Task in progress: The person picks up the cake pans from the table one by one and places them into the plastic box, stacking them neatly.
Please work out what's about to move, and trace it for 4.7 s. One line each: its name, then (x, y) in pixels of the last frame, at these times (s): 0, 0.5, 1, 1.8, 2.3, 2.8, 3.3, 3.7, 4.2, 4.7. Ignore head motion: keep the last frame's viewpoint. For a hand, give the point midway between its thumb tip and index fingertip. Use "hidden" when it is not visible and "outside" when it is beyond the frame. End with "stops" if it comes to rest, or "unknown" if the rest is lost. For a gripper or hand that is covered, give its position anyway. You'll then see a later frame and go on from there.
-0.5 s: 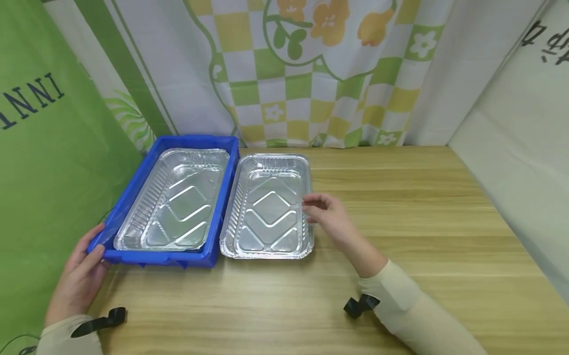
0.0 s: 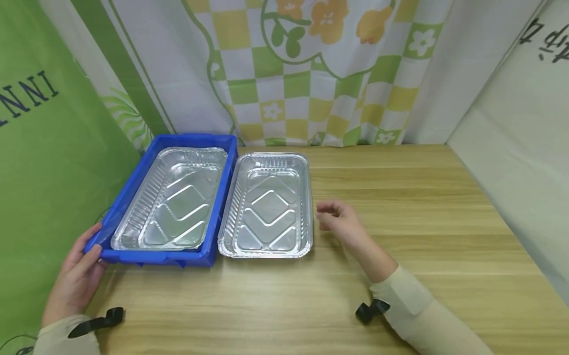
rectangular aluminum foil cake pan: (268, 205) (268, 205) (266, 205) (265, 207) (267, 206) (266, 202) (265, 187) (254, 182) (228, 177) (195, 168)
right hand: (320, 211) (314, 220) (313, 224) (313, 223) (314, 220) (316, 217) (321, 206) (312, 202) (290, 195) (258, 189)

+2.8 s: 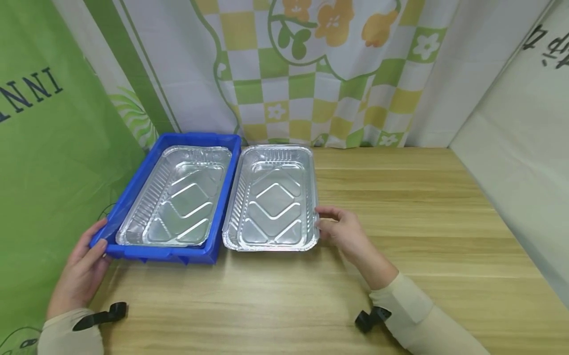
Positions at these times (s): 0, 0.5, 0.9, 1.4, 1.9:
rectangular aluminum foil cake pan: (273, 198) (274, 183) (265, 179) (242, 172) (209, 164)
right hand: (318, 217) (324, 206) (315, 202) (293, 195) (262, 187)

